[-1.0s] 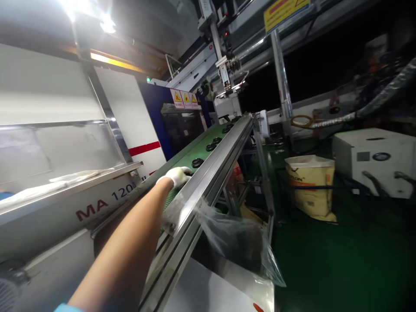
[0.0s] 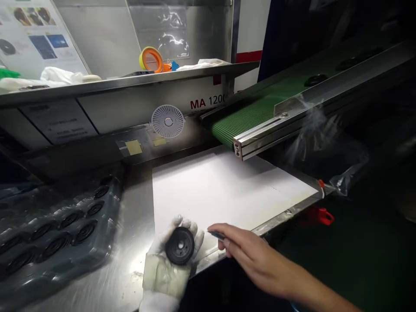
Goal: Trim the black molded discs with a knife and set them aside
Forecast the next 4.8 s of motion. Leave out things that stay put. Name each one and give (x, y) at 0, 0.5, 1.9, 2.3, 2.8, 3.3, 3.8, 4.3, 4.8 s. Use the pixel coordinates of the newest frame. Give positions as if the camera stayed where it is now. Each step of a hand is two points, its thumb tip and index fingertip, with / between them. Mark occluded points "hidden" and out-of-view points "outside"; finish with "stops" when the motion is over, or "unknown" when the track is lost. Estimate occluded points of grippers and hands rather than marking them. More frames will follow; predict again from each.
black molded disc: (180, 245) (191, 236) (185, 239) (187, 237) (187, 236) (187, 235) (186, 238) (186, 239) (189, 236)
white utility knife: (224, 238) (215, 236) (208, 243) (206, 249) (206, 249) (205, 248) (208, 245) (206, 255) (207, 250)
left hand: (175, 230)/(176, 220) (187, 217)/(187, 210) (178, 219)/(180, 210) (181, 219)/(182, 207) (179, 218)/(177, 210) (178, 216)/(177, 211) (178, 217)/(178, 212) (179, 218)/(178, 212) (181, 218)/(180, 209)
right hand: (226, 237)/(213, 232) (210, 234)/(214, 245) (203, 242)/(206, 252) (201, 247)/(204, 257) (201, 247)/(204, 257) (201, 247)/(203, 256) (206, 244)/(207, 254) (204, 252)/(205, 261) (203, 250)/(205, 259)

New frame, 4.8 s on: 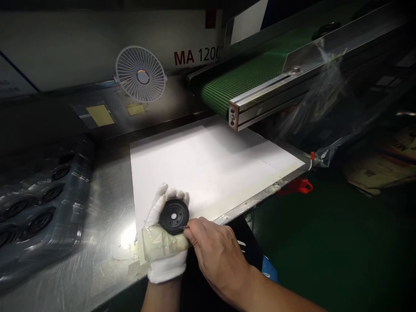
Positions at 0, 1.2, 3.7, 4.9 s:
black molded disc: (174, 216) (173, 220) hidden (127, 188)
black molded disc: (326, 30) (326, 30) hidden (176, 220)
white utility knife: (194, 230) (196, 227) hidden (200, 219)
left hand: (164, 200)/(163, 188) (163, 204)/(169, 189) (204, 86)/(210, 92) (171, 202)/(175, 187)

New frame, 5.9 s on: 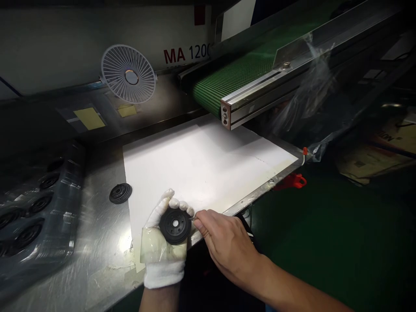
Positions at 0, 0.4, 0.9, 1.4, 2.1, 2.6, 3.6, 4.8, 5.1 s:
white utility knife: (202, 221) (194, 233) (193, 233) (197, 230) (204, 222) (204, 223) (202, 231) (209, 235) (221, 221)
left hand: (170, 200)/(169, 193) (166, 201)/(164, 191) (166, 200)/(165, 192) (167, 200)/(166, 192) (170, 201)/(175, 188) (171, 201)/(175, 188) (174, 202)/(176, 189) (168, 205)/(167, 192) (168, 204)/(166, 192)
right hand: (199, 223)/(201, 231) (191, 234)/(194, 241) (190, 235)/(193, 243) (192, 231)/(194, 238) (199, 226)/(199, 232) (200, 225)/(199, 231) (198, 232)/(198, 239) (204, 232)/(211, 238) (218, 225)/(211, 220)

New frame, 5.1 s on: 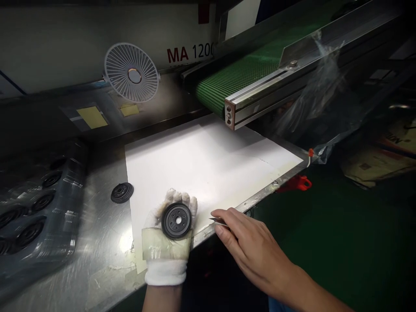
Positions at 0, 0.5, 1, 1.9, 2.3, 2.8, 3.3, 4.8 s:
black molded disc: (177, 220) (177, 224) (178, 223) (185, 225) (178, 227) (181, 236) stops
white utility knife: (224, 224) (207, 252) (255, 207) (243, 214) (236, 218) (236, 222) (235, 223) (234, 219)
left hand: (169, 205)/(168, 193) (167, 206)/(166, 196) (161, 212)/(165, 191) (172, 217)/(175, 201) (168, 212)/(176, 202) (172, 216)/(177, 209) (172, 215)/(178, 210) (174, 215)/(179, 206)
right hand: (221, 228)/(213, 222) (202, 251)/(201, 255) (258, 198)/(250, 183) (212, 217)/(208, 211) (202, 223)/(203, 216) (199, 224)/(200, 222) (198, 225)/(199, 224) (200, 222)/(201, 222)

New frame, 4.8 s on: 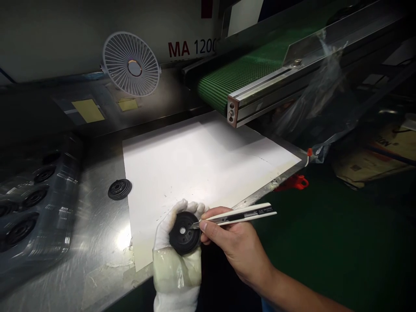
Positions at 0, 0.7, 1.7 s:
black molded disc: (185, 232) (191, 234) (199, 247)
white utility knife: (236, 217) (243, 217) (246, 212)
left hand: (175, 212)/(180, 204) (199, 226)/(194, 221) (212, 238)/(207, 231)
right hand: (202, 219)/(203, 219) (214, 222)/(213, 218) (223, 226)/(222, 224)

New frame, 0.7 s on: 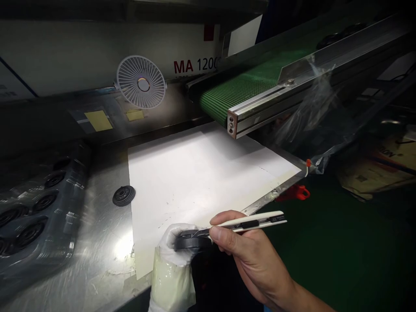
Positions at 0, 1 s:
black molded disc: (192, 241) (200, 254)
left hand: (200, 234)/(195, 228) (213, 245)/(208, 239)
right hand: (214, 229)/(214, 225) (223, 233)/(222, 232)

